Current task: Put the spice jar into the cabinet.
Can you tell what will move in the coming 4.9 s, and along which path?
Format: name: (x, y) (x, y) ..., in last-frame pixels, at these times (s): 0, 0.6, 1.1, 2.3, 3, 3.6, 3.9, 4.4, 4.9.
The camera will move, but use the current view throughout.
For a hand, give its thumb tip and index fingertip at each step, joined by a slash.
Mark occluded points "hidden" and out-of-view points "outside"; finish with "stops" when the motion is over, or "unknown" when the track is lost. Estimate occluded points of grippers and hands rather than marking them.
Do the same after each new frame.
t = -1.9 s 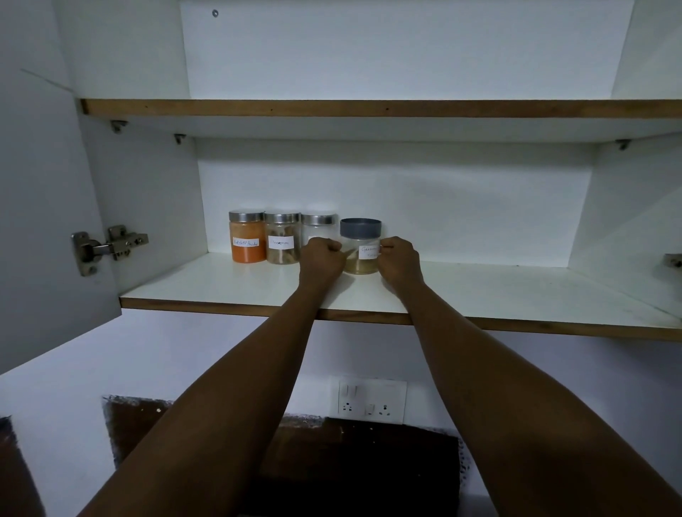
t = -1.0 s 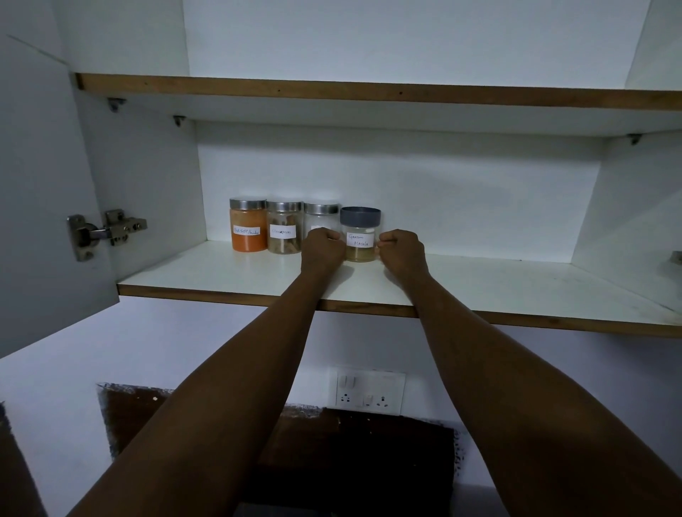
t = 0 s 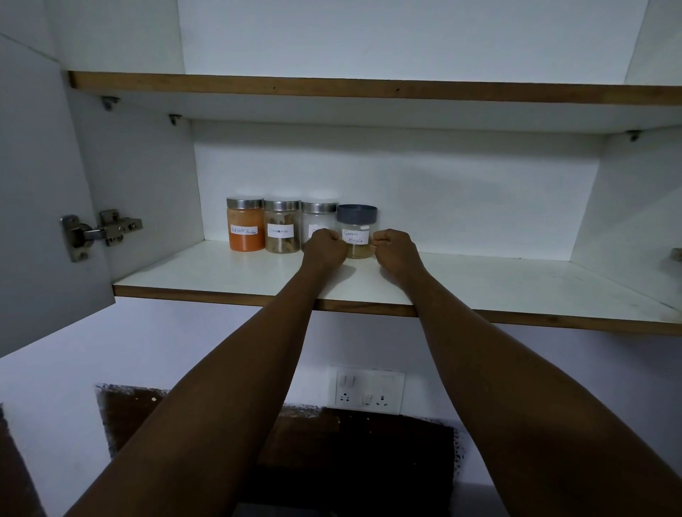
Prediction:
grey-lidded jar of black pepper: hidden hidden outside outside (325, 255) (377, 243) (393, 241) (394, 240) (400, 239)
left hand: (339, 245)/(342, 252) (336, 244)/(337, 255) (305, 396)/(315, 376) outside/(229, 509) (325, 240)/(300, 211) (368, 240)/(352, 230) (387, 239)/(368, 232) (365, 245)/(361, 241) (364, 249)/(370, 237)
right hand: (381, 248)/(379, 249) (386, 250)/(382, 240) (326, 386)/(313, 364) outside (361, 233)/(343, 230) (395, 248)/(385, 240) (412, 244)/(400, 243) (412, 245)/(406, 241) (412, 249)/(416, 237)

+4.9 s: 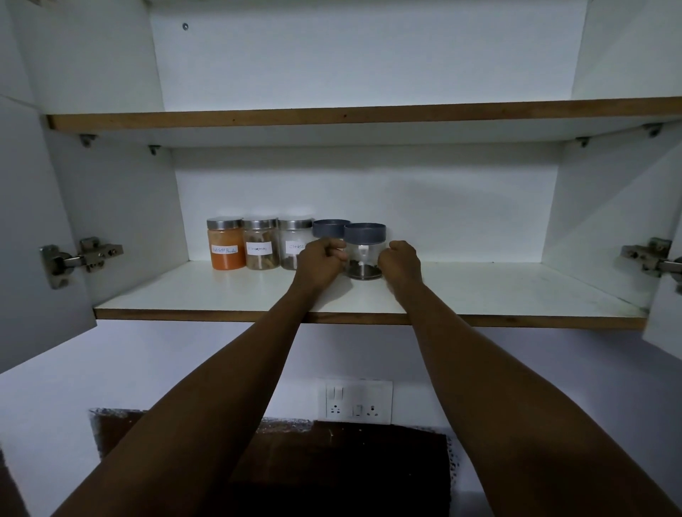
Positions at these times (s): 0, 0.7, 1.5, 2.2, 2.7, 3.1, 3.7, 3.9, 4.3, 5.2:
grey-lidded jar of black pepper: (364, 250) (369, 250) (373, 247) (370, 244) (370, 244) (371, 243) (371, 242) (368, 237) stops
left hand: (335, 262)/(341, 250) (341, 262)/(349, 254) (351, 261)/(357, 260) (355, 285)/(366, 271) (360, 277)/(367, 274) (365, 277)/(367, 277) (362, 287)/(368, 281) (366, 295)/(363, 295) (320, 470)/(320, 425) outside
right hand: (383, 260)/(387, 248) (395, 260)/(393, 259) (399, 260)/(401, 254) (390, 260)/(392, 267) (388, 259)/(388, 268) unknown

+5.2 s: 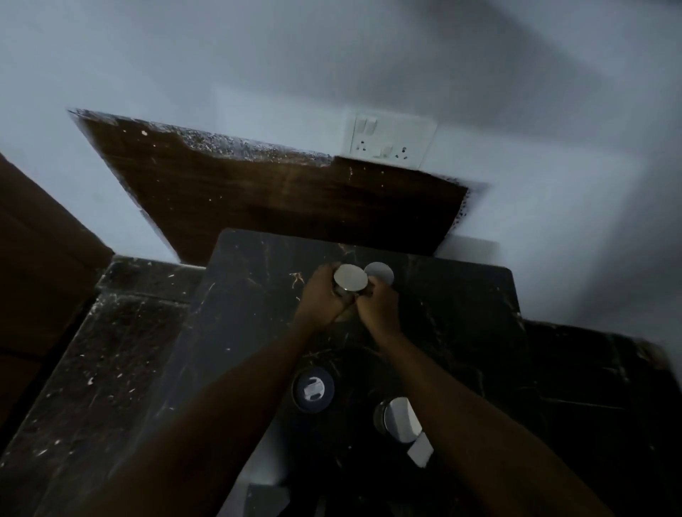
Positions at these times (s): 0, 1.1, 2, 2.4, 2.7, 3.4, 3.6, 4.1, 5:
steel-lidded jar of brown spice: (350, 288) outside outside outside outside outside outside outside outside
left hand: (359, 293)/(342, 265) outside outside outside outside outside outside outside (334, 280)/(328, 262)
right hand: (362, 290)/(362, 282) outside outside outside outside outside outside outside (333, 279)/(316, 254)

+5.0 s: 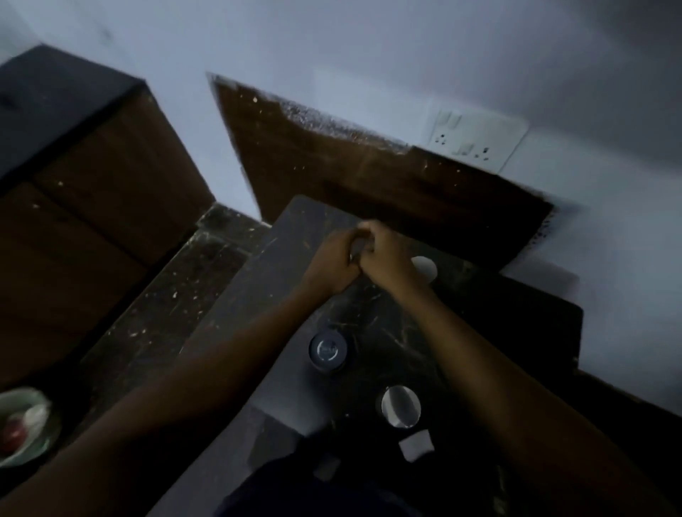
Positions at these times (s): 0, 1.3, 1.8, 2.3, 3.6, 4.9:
grey-lidded jar of olive-brown powder: (329, 352) outside outside outside outside hidden
left hand: (364, 254)/(365, 237) outside outside outside outside (578, 213)/(609, 195)
right hand: (364, 253)/(356, 228) outside outside outside outside (594, 221)/(611, 177)

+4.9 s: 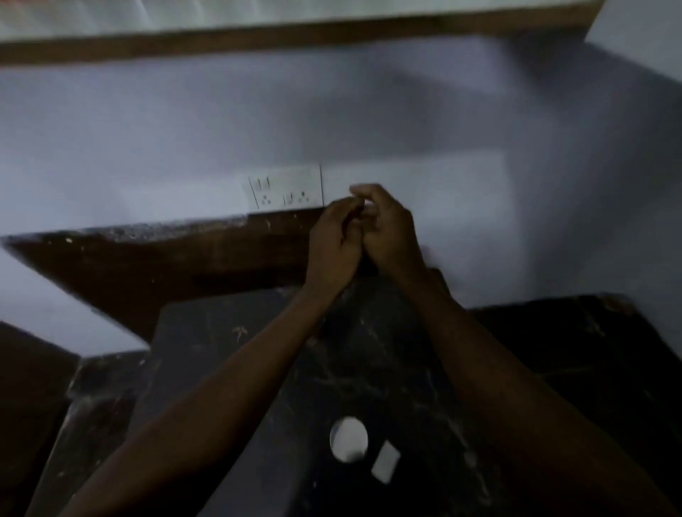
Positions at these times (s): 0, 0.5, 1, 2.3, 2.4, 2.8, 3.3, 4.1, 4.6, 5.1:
steel-lidded jar of green seeds: (348, 440) (342, 402) (336, 364) outside outside outside outside outside outside outside

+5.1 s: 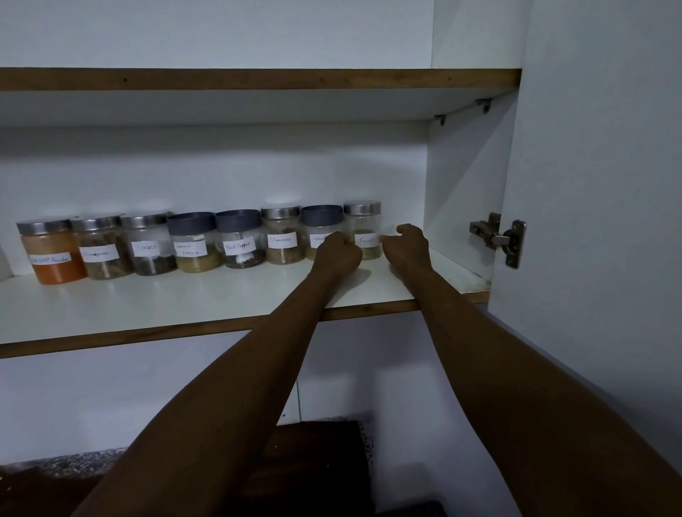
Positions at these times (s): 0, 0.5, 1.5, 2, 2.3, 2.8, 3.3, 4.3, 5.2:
steel-lidded jar of dark spice: hidden hidden hidden hidden outside outside outside (263, 420) (381, 236)
left hand: (352, 248)/(355, 249) (354, 256)/(356, 260) (358, 263)/(360, 262) (361, 252)/(355, 256) (343, 300)/(341, 274) outside outside (303, 357)/(274, 317) (382, 234)/(365, 227)
right hand: (385, 238)/(398, 231) (383, 236)/(398, 229) (381, 239)/(389, 238) (381, 245)/(388, 239) (349, 295)/(336, 268) outside outside (331, 358)/(342, 323) (408, 245)/(396, 244)

